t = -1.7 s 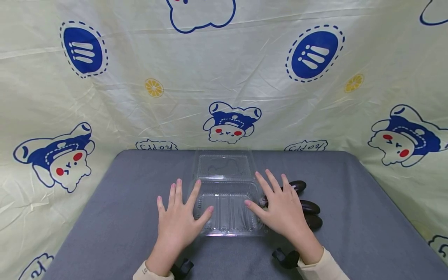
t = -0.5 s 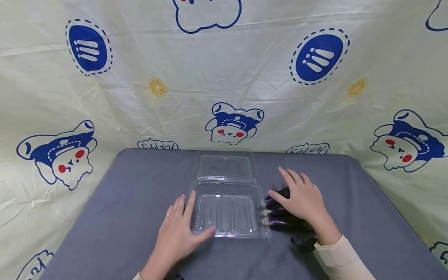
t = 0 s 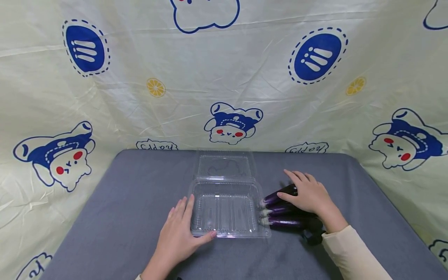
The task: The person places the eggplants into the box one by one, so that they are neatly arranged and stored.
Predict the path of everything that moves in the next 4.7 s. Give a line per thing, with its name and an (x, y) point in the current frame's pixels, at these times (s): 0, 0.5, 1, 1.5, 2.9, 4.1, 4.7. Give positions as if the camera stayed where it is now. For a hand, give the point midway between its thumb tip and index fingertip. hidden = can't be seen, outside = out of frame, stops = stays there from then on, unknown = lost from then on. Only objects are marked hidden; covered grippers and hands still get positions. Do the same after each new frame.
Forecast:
purple eggplant: (283, 194) (283, 194) (283, 193) (281, 191) (280, 172) (230, 184) (226, 193)
right hand: (287, 180) (284, 184) (285, 185) (284, 187) (284, 172) (234, 183) (229, 192)

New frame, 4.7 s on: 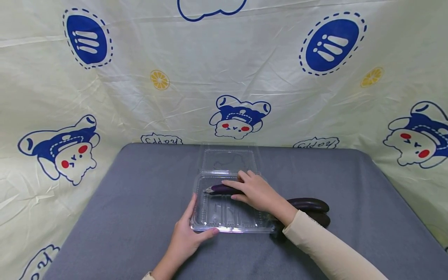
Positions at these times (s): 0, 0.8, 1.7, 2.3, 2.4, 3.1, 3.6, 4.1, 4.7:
purple eggplant: (300, 204) (300, 204) (300, 204) (300, 204) (300, 204) (300, 204) (296, 203) (295, 199) (294, 186)
right hand: (235, 188) (234, 191) (239, 187) (269, 182) (274, 186) (289, 198) (287, 197) (286, 195) (287, 184)

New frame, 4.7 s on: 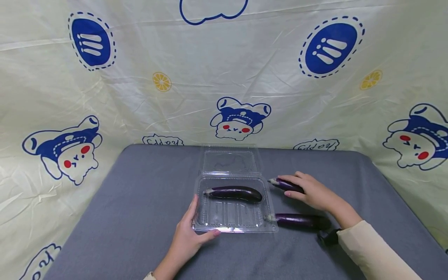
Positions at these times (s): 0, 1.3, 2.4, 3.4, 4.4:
purple eggplant: (294, 186) (242, 188) (235, 201) stops
right hand: (287, 185) (238, 189) (225, 202) (231, 204) (274, 195)

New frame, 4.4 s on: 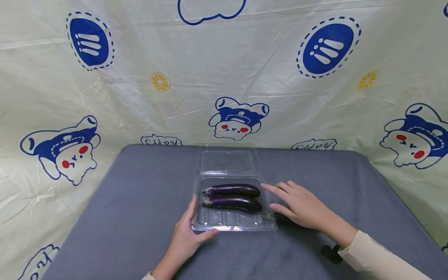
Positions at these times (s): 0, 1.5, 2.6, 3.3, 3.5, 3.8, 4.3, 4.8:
purple eggplant: hidden (295, 226) (295, 196) (260, 191) (247, 196) (237, 201) (232, 206) (231, 209)
right hand: (272, 194) (285, 221) (289, 193) (255, 188) (244, 193) (234, 199) (226, 204) (222, 209)

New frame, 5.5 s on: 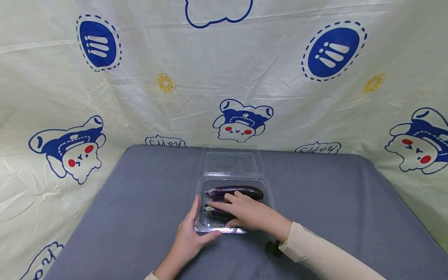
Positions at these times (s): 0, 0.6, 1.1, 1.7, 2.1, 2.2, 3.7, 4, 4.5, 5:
left hand: (217, 210) (217, 211) (218, 211) (215, 209) (208, 200) (206, 197) (211, 168) (212, 166) (209, 160) (209, 163)
right hand: (226, 214) (226, 216) (228, 216) (246, 206) (265, 187) (268, 183) (268, 164) (269, 161) (272, 156) (275, 161)

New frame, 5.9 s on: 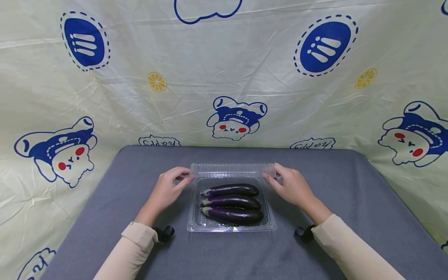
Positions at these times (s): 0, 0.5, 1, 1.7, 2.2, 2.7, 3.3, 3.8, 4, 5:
left hand: (201, 176) (200, 177) (199, 188) (203, 202) (203, 207) stops
right hand: (272, 176) (275, 178) (280, 187) (279, 201) (277, 205) stops

